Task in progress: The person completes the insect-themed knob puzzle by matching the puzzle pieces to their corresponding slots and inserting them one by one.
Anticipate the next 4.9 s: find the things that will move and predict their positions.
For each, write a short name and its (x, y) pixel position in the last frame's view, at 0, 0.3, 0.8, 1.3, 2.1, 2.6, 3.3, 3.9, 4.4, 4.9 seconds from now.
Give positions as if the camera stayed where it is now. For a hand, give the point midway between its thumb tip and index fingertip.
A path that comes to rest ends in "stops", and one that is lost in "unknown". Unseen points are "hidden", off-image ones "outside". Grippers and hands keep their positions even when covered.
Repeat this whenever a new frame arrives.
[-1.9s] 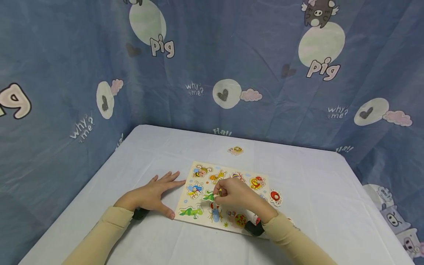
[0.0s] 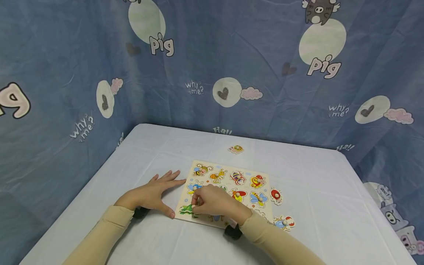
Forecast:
right hand: (188, 207) (187, 209) (188, 209) (186, 210) (186, 209) (205, 200) (250, 199) (274, 209) (278, 218) (277, 223)

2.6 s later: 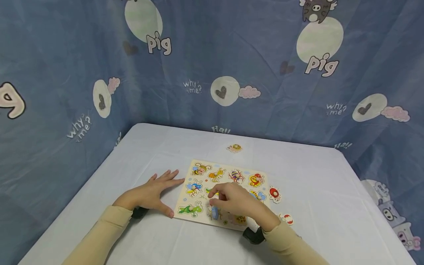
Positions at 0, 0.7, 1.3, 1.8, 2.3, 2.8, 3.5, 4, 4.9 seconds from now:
blue stag beetle puzzle piece: (285, 219) (285, 219) (285, 219) (285, 219) (282, 225) (283, 223) (290, 213) (291, 214) (288, 210)
right hand: (204, 200) (249, 198) (273, 207) (277, 217) (276, 222) (277, 220) (285, 213) (285, 212) (283, 209)

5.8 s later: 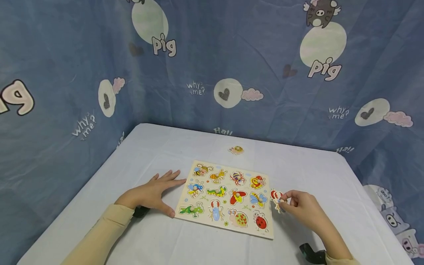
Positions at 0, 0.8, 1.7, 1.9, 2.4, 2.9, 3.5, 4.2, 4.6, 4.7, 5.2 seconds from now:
blue stag beetle puzzle piece: (277, 200) (255, 198) (234, 199) (228, 201) (218, 207) (215, 210) stops
right hand: (273, 202) (250, 198) (231, 199) (226, 201) (214, 206) (211, 209) (209, 210) (209, 211) (209, 211) (209, 211) (215, 197)

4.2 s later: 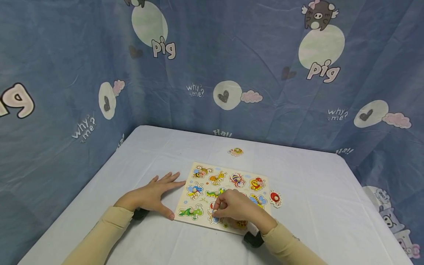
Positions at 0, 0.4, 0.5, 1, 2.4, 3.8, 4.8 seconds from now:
snail puzzle piece: (236, 152) (236, 152) (236, 152) (236, 152) (236, 151) (235, 155) (245, 162)
right hand: (209, 213) (208, 213) (208, 213) (215, 199) (231, 151) (231, 154) (242, 161)

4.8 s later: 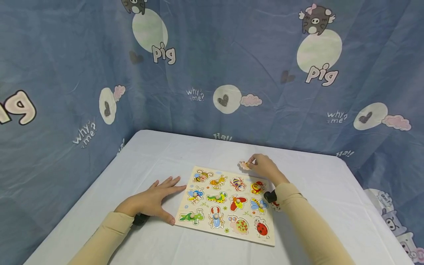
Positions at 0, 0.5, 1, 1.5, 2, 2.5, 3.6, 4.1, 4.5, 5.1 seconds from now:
snail puzzle piece: (246, 166) (250, 172) (252, 177) (254, 180) (253, 187) (250, 198) (237, 223) stops
right hand: (242, 164) (246, 170) (247, 175) (249, 179) (249, 185) (246, 196) (233, 222) stops

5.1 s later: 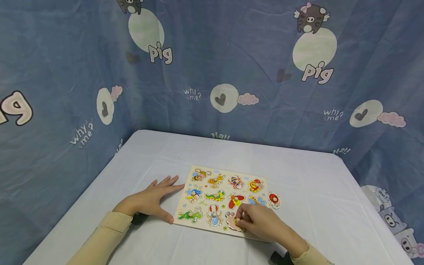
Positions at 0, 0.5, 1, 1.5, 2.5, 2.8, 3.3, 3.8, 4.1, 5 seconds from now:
right hand: (231, 220) (232, 221) (231, 221) (232, 221) (251, 201) (259, 198) (265, 199) (267, 199) (270, 200) (277, 203)

